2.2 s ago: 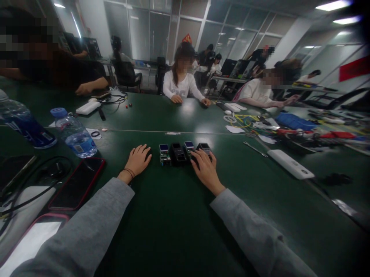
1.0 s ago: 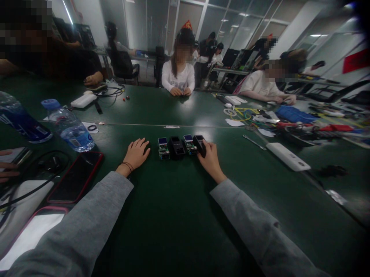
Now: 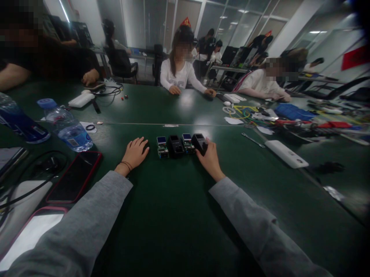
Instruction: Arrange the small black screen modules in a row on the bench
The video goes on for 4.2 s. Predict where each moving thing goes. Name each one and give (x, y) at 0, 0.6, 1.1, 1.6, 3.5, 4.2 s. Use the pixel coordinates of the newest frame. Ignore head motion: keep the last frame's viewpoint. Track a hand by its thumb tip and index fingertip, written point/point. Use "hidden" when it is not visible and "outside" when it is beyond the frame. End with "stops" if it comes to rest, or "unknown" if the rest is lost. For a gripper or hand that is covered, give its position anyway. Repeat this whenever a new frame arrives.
right hand: (198, 149)/(204, 138) (198, 148)/(203, 141) (206, 144)/(208, 142) (204, 145)/(209, 141) unknown

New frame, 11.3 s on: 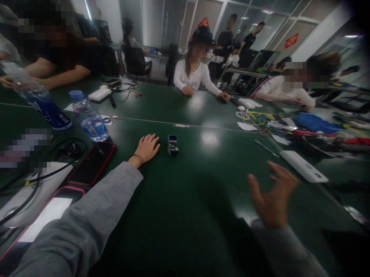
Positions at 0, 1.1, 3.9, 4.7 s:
green circuit board with small screen: (173, 145) (178, 144) (264, 187) (166, 188)
right hand: (249, 179)/(268, 161) (178, 146)/(180, 139) (273, 192)/(265, 182) (172, 196)/(172, 178)

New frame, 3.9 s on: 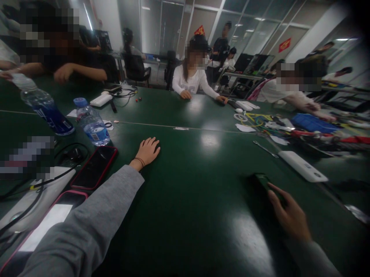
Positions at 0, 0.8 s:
green circuit board with small screen: (263, 187) (167, 190)
right hand: (272, 192)/(264, 183) (173, 198)/(173, 181)

